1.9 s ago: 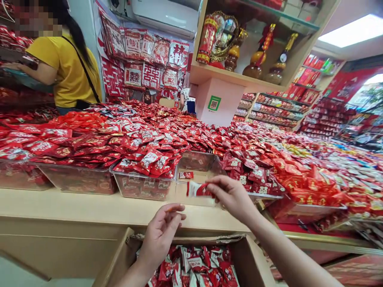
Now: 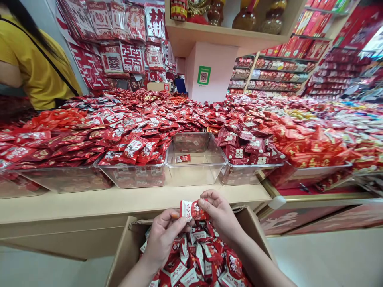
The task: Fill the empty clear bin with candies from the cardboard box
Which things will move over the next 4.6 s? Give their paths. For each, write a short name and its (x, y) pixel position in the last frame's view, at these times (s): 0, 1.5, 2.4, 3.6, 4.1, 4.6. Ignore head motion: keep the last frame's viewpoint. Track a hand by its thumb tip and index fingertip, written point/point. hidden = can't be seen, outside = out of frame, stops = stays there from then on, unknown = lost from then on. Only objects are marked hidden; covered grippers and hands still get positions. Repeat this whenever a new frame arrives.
red and white candy packet: (193, 210) (191, 209) (189, 208) hidden hidden (196, 158)
left hand: (186, 218)/(184, 222) (183, 211)/(174, 196) (177, 209)/(171, 195) unknown
right hand: (201, 201)/(203, 198) (202, 206)/(197, 204) (196, 217)/(194, 212) unknown

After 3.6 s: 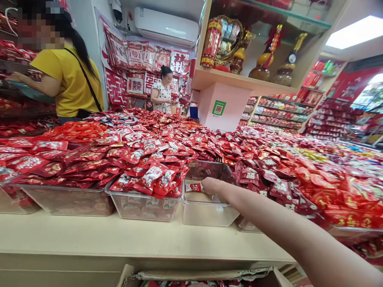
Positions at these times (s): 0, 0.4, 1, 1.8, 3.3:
red and white candy packet: hidden hidden hidden outside (201, 185)
red and white candy packet: hidden hidden hidden (210, 284) (198, 259)

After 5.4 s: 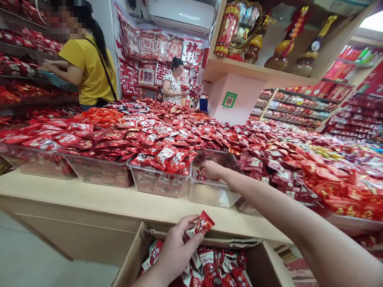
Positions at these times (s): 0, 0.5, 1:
red and white candy packet: (202, 225) (214, 239) (217, 239)
left hand: (200, 233)/(200, 217) (215, 247)/(208, 224) (213, 236)/(211, 234)
right hand: (203, 168)/(201, 168) (221, 238)/(217, 238) (225, 238)/(223, 245)

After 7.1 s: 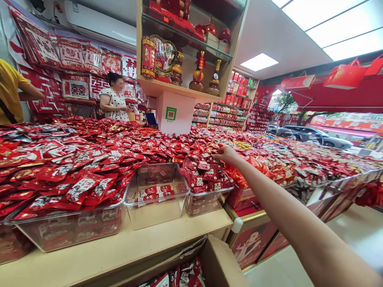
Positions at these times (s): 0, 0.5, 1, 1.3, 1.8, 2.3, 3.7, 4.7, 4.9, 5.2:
red and white candy packet: hidden hidden hidden hidden hidden (154, 281) hidden (145, 213) stops

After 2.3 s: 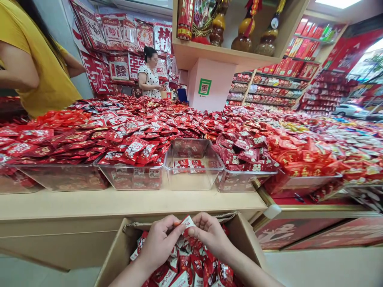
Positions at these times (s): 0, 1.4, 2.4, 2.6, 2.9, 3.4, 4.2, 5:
red and white candy packet: (187, 226) hidden (179, 175) stops
red and white candy packet: hidden hidden (188, 254) (193, 236) (191, 242) (187, 226) (191, 233) (189, 228)
left hand: (185, 223)/(184, 232) (181, 226)/(187, 227) (182, 266)/(179, 259) (189, 247)/(192, 235) (193, 249)/(197, 240) (190, 229)/(188, 223) (189, 223)/(190, 226) (188, 237)/(194, 221)

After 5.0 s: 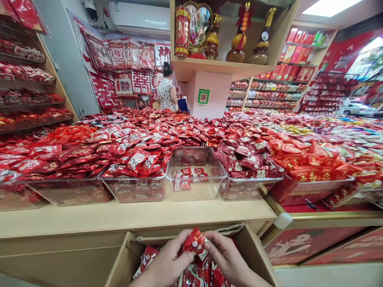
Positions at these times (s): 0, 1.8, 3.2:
red and white candy packet: (195, 242) (205, 247) (194, 178)
left hand: (194, 253)/(200, 235) (201, 256)/(198, 267) (198, 277)/(202, 272)
right hand: (205, 244)/(200, 245) (207, 243)/(210, 247) (193, 184)/(195, 182)

